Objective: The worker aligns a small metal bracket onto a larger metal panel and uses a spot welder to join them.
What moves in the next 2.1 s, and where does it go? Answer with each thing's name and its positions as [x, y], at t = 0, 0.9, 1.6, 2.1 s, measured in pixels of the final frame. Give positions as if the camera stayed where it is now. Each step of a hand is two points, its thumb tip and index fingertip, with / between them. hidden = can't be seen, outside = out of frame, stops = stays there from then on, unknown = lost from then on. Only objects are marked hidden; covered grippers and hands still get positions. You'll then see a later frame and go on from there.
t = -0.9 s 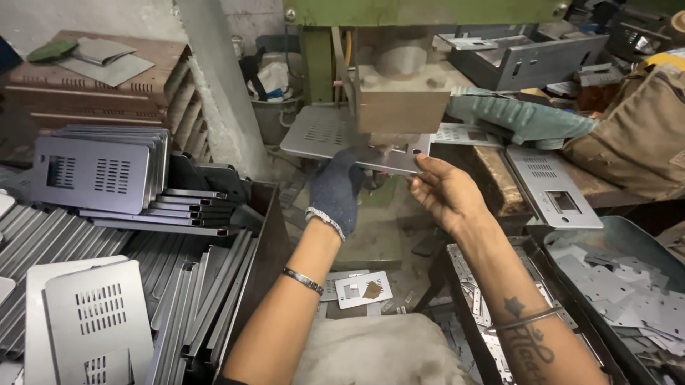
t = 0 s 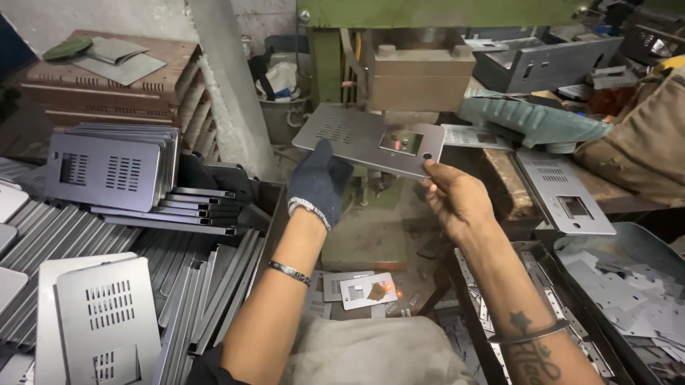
gray metal panel with vent slots and square cutout: [369, 141] [389, 146] [381, 134] [379, 137]
left hand: [323, 142]/[328, 136] [341, 130]/[350, 130] [345, 123]/[348, 114] [338, 122]/[345, 124]
right hand: [431, 162]/[426, 165] [435, 177]/[437, 183] [423, 171]/[429, 178] [415, 170]/[419, 178]

